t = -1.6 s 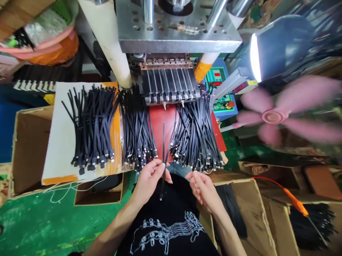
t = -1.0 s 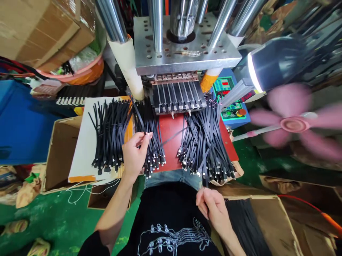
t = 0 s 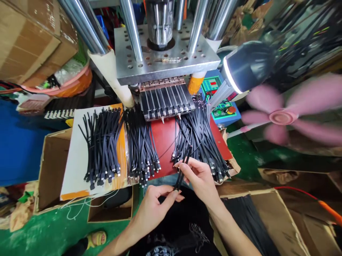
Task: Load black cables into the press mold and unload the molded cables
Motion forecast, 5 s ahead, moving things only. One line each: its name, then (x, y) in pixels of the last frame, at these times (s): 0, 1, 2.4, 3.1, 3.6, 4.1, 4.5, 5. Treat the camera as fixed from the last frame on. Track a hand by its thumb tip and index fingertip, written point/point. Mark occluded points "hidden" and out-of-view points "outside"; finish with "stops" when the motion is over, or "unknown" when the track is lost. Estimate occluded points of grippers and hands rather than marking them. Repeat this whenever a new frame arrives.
pair of flat black cables: (181, 174) (161, 150) (149, 102) (145, 100) (149, 101) stops
pair of flat black cables: hidden hidden hidden hidden (180, 147) (185, 158) (183, 169) (177, 162)
left hand: (179, 189)/(183, 194) (169, 146)/(166, 155) (154, 125)/(156, 112) (147, 94)/(147, 92) (166, 154)/(166, 161) (183, 161)/(177, 170) (188, 161)/(183, 170) (181, 173)/(175, 183)
right hand: (181, 161)/(175, 170) (159, 155)/(166, 165) (151, 95)/(150, 95) unknown

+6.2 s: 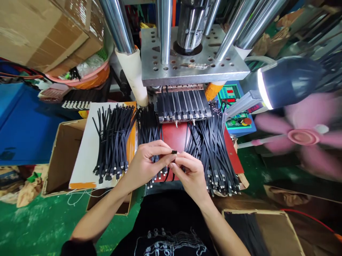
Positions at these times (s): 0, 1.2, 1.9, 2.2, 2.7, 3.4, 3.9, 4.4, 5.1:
pair of flat black cables: (172, 158) (177, 104) (177, 106) (177, 102) stops
pair of flat black cables: hidden hidden hidden hidden hidden (187, 179) (171, 180) (188, 173) (187, 163)
left hand: (176, 155)/(178, 162) (175, 124)/(178, 114) (178, 102)/(176, 92) (180, 93)/(178, 84) (143, 172)/(144, 173) (151, 153)/(141, 162) (176, 186)/(171, 199) (185, 194)/(181, 193) (205, 164)/(190, 165)
right hand: (168, 162)/(171, 171) (172, 98)/(177, 100) (182, 92)/(176, 92) (183, 90)/(180, 88) (207, 204)/(208, 198) (194, 209)/(180, 211) (168, 203)/(168, 216) (186, 170)/(181, 179) (184, 168)/(184, 179)

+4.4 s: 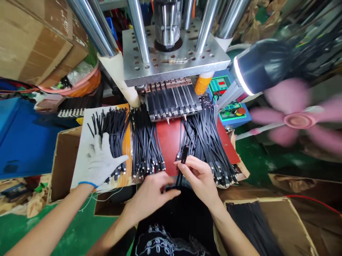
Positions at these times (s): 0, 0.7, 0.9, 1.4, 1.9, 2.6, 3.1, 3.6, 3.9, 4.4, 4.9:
pair of flat black cables: (182, 167) (176, 157) (171, 144) (182, 98) (182, 98) (182, 102) (176, 97) stops
pair of flat black cables: hidden hidden hidden hidden hidden hidden hidden (178, 168) (175, 178) (180, 155) (179, 151)
left hand: (180, 189)/(177, 188) (189, 156)/(177, 159) (180, 126)/(171, 134) (169, 97)/(170, 91) (181, 121)/(182, 108) (177, 90)/(175, 87) (154, 142)/(151, 147) (165, 154)/(161, 159) (180, 169)/(173, 178) (187, 153)/(185, 158) (191, 151)/(181, 155)
right hand: (177, 165)/(174, 174) (175, 163)/(175, 174) (168, 167)/(175, 177) (175, 95)/(186, 102) (175, 92)/(177, 94) (179, 82)/(175, 84) (198, 144)/(205, 148) (186, 165)/(192, 179) (170, 188)/(184, 198) (177, 162)/(177, 174) (177, 159)/(177, 170)

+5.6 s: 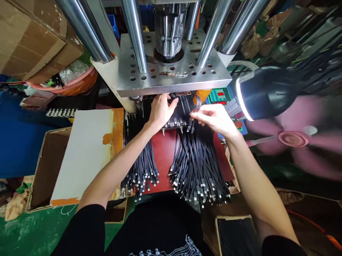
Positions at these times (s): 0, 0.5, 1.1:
pair of flat black cables: (194, 114) (188, 108) (187, 112)
left hand: (175, 102)/(175, 101) (185, 132)/(188, 120) (191, 119)/(187, 104)
right hand: (190, 116)/(200, 124) (185, 105)/(186, 107) (197, 111)/(187, 104)

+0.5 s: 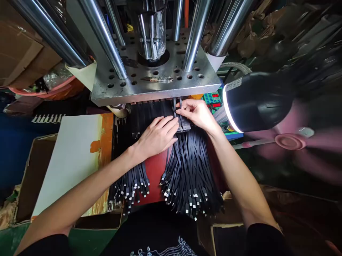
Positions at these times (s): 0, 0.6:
left hand: (175, 139)/(179, 127) (182, 126)/(178, 110)
right hand: (174, 111)/(176, 112) (188, 116)/(178, 108)

